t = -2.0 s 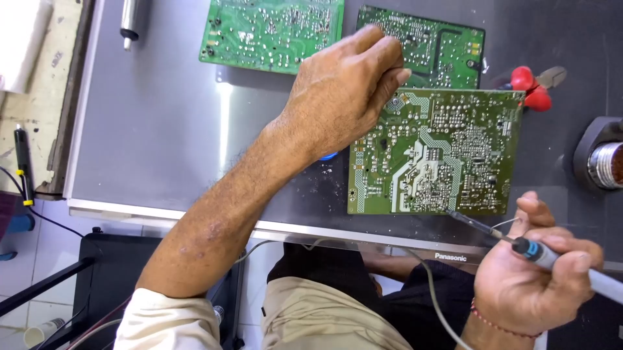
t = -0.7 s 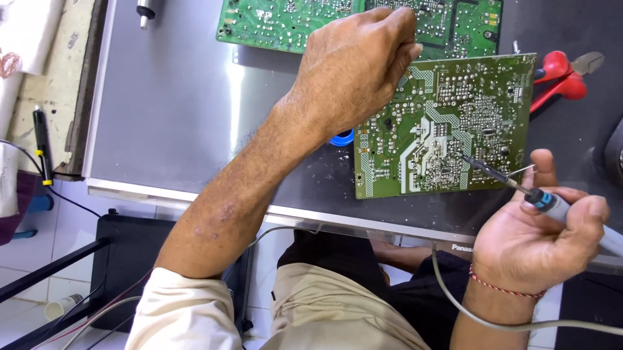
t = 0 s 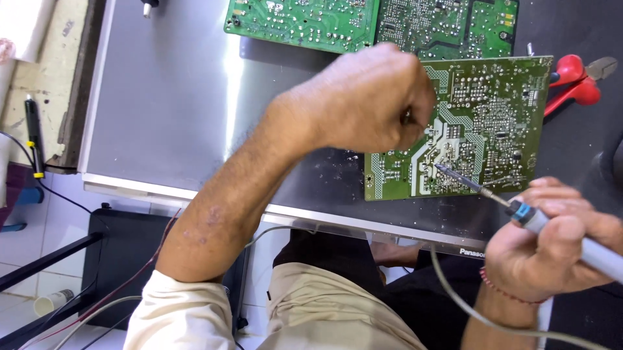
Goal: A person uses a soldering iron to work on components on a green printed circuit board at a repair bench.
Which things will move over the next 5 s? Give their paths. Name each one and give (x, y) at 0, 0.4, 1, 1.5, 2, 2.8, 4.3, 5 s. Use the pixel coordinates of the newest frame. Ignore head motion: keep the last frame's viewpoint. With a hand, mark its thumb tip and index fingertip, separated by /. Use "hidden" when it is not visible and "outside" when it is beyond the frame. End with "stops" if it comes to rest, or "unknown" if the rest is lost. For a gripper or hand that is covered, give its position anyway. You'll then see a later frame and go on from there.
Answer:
soldering iron with grey and blue handle: (533, 219) (529, 224) (546, 184) (535, 174) (554, 126) (542, 132) (542, 136) (545, 136)
left hand: (399, 123)/(412, 142) (397, 119)/(412, 135) (392, 110)/(404, 128) (395, 107)/(402, 122) (389, 107)/(397, 122) (399, 113)/(403, 120) stops
right hand: (563, 219)/(557, 221) (557, 220)/(551, 226) (576, 178)/(569, 190) (565, 165)/(555, 183) (588, 100)/(562, 125) (572, 108)/(550, 128) (572, 116)/(553, 127) (574, 119)/(554, 132)

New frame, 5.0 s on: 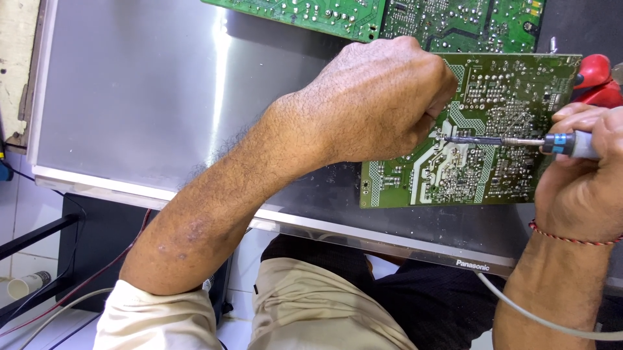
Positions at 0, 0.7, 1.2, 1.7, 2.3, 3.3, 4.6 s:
soldering iron with grey and blue handle: (563, 144) (561, 146) (562, 146) (566, 145) (561, 146) (577, 140) (573, 134)
strand of solder wire: (438, 131) (436, 131) (437, 131) (437, 129) (436, 130) (438, 107) (449, 108)
left hand: (405, 110)/(410, 122) (400, 107)/(406, 121) (401, 108)/(407, 122) (406, 107)/(409, 121) (400, 107)/(407, 117) (399, 94)/(404, 112) (417, 89)/(419, 106)
right hand: (599, 127)/(572, 140) (600, 127)/(568, 157) (597, 128)/(575, 140) (608, 124)/(572, 158) (599, 126)/(565, 154) outside/(593, 135) (609, 118)/(589, 124)

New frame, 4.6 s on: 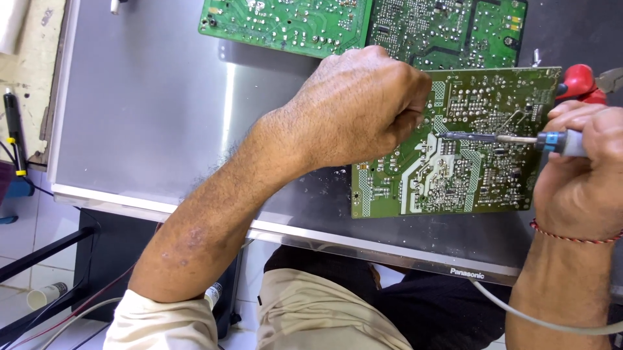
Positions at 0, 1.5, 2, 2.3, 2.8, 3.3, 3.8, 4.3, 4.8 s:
soldering iron with grey and blue handle: (557, 142) (552, 141) (551, 139) (554, 139) (552, 139) (554, 139) (550, 138) (559, 138) (597, 152)
strand of solder wire: (428, 123) (429, 124) (429, 124) (429, 125) (428, 125) (428, 113) (439, 102) (442, 97) (448, 76)
left hand: (397, 106)/(400, 122) (400, 112)/(400, 120) (410, 109)/(403, 115) (407, 111)/(403, 118) (407, 109)/(402, 119) (398, 102)/(401, 117) (421, 91)/(416, 93) (407, 93)/(415, 98) (415, 79)/(414, 86)
right hand: (589, 126)/(572, 133) (588, 126)/(567, 135) (586, 124)/(567, 131) (586, 123)/(569, 133) (583, 125)/(567, 133) (588, 124)/(570, 135) (582, 124)/(560, 141) (600, 119)/(573, 131) outside/(613, 144)

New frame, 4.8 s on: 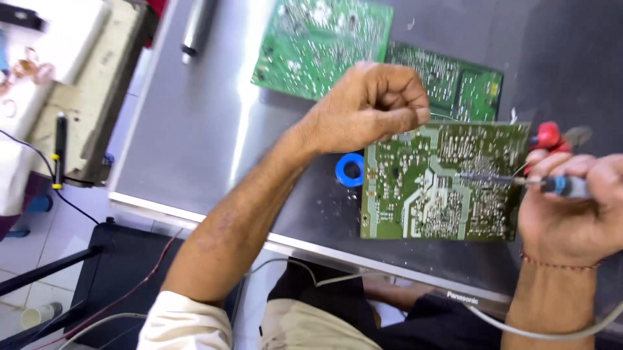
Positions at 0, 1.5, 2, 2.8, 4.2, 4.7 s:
soldering iron with grey and blue handle: (559, 186) (536, 178) (503, 190) (492, 184) (491, 185) (492, 189)
strand of solder wire: (441, 117) (423, 138) (400, 151) stops
left hand: (416, 117)/(415, 122) (414, 134)/(387, 137) (392, 147)/(368, 143) (382, 148)/(361, 142) stops
right hand: (593, 175)/(571, 180) (564, 174)/(557, 178) (525, 181)/(522, 192) (513, 175)/(515, 183) (512, 176)/(516, 185) (511, 180)/(513, 188)

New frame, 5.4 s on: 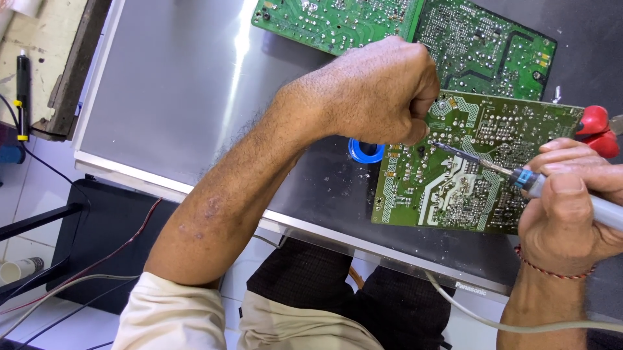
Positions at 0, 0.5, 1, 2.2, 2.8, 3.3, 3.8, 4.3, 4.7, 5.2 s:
soldering iron with grey and blue handle: (530, 181) (530, 182) (528, 182) (530, 179) (531, 181) (538, 186) (506, 185) stops
strand of solder wire: (430, 137) (430, 138) (429, 138) (430, 134) (437, 118) (420, 121) (407, 131) (406, 134) stops
left hand: (405, 128)/(392, 125) (408, 130)/(394, 132) (405, 128)/(395, 128) (410, 116)/(393, 118) (422, 120)/(416, 124) (403, 122)/(402, 125) (381, 123)/(377, 127) (380, 127)/(375, 131) (387, 129)/(377, 132) (385, 127)/(372, 123)
right hand: (560, 173)/(559, 183) (561, 176)/(560, 184) (559, 176)/(558, 184) (558, 171)/(559, 183) (559, 167)/(553, 185) (573, 181)/(554, 181) (529, 190)/(522, 180) (526, 191)/(519, 183) (525, 192)/(519, 181) (527, 192)/(523, 181)

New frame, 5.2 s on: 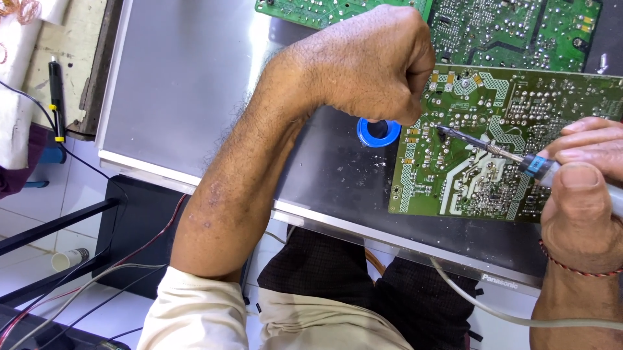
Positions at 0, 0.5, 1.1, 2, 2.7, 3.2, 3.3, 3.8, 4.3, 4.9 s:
left hand: (401, 109)/(385, 105) (400, 108)/(385, 104) (402, 112)/(391, 110) (406, 113)/(398, 113) (410, 118)/(402, 116) (404, 117)/(390, 108) (406, 119)/(392, 109) (406, 119)/(394, 109) (409, 121)/(393, 109) (404, 116)/(389, 106)
right hand: (568, 174)/(563, 162) (567, 174)/(560, 167) (569, 168)/(563, 166) (576, 166)/(564, 166) stops

